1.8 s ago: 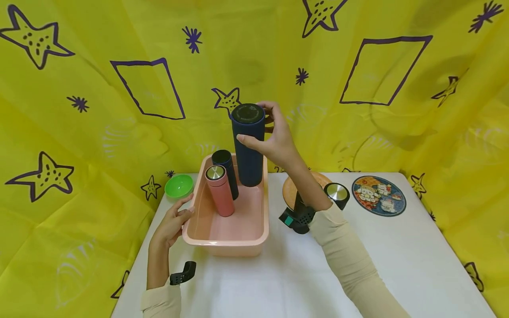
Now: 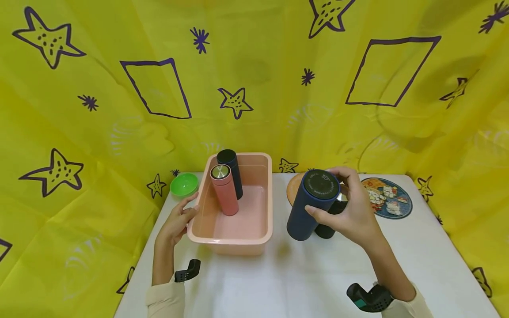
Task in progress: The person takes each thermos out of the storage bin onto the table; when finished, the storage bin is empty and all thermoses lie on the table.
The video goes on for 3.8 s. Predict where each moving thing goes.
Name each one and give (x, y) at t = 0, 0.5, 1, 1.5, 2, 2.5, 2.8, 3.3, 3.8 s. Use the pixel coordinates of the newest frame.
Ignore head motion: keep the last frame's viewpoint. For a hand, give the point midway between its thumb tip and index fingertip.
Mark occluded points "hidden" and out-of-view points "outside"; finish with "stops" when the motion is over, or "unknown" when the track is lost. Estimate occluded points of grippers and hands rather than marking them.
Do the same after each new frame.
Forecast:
navy thermos with printed lid: (311, 205) (322, 219) (316, 226) stops
right hand: (324, 192) (331, 207) (326, 216) stops

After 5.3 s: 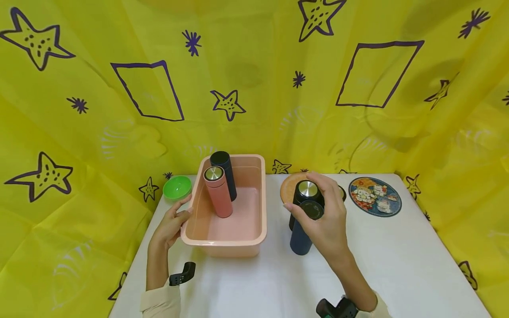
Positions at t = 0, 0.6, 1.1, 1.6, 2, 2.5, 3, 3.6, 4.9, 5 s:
right hand: (300, 191) (258, 181) (241, 171) (229, 168) (222, 171) (220, 175) (218, 178) unknown

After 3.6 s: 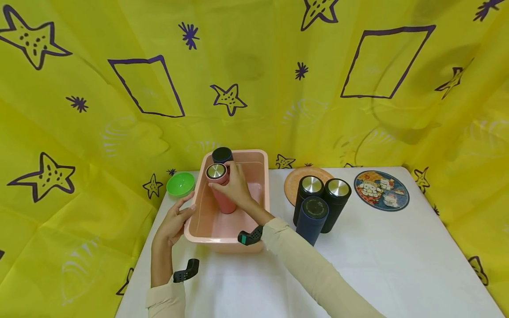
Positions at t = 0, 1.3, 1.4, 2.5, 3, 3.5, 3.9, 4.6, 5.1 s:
pink thermos with steel lid: hidden (224, 191) (225, 189) (228, 174) (241, 168) (258, 174) (269, 189) (302, 223) (328, 237)

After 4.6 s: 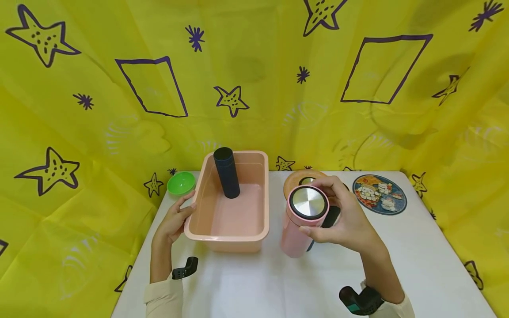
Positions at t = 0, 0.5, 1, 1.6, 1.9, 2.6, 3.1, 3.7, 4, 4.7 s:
pink thermos with steel lid: (301, 222) (327, 236) (342, 234) (340, 225) (336, 227) stops
right hand: (311, 209) (337, 227) (354, 222) (354, 216) (349, 216) (347, 218) (347, 219) (347, 218) (349, 217) (356, 204)

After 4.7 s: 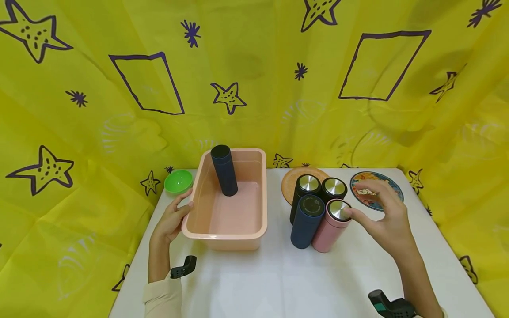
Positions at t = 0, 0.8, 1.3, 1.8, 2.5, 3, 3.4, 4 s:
right hand: (354, 202) (281, 195) (250, 188) (238, 168) (229, 154) (230, 155) (225, 154) (225, 157)

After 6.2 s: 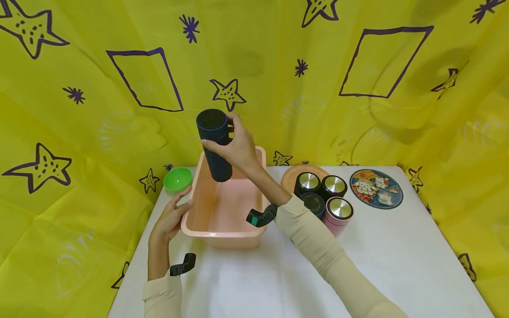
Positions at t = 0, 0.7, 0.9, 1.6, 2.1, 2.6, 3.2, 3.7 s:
navy thermos with glossy lid: (216, 146) (231, 164) (240, 173) (285, 210) (303, 222) (308, 231) (313, 236) (313, 241)
right hand: (216, 129) (232, 150) (242, 161) (290, 201) (308, 216) (315, 226) (319, 231) (319, 235)

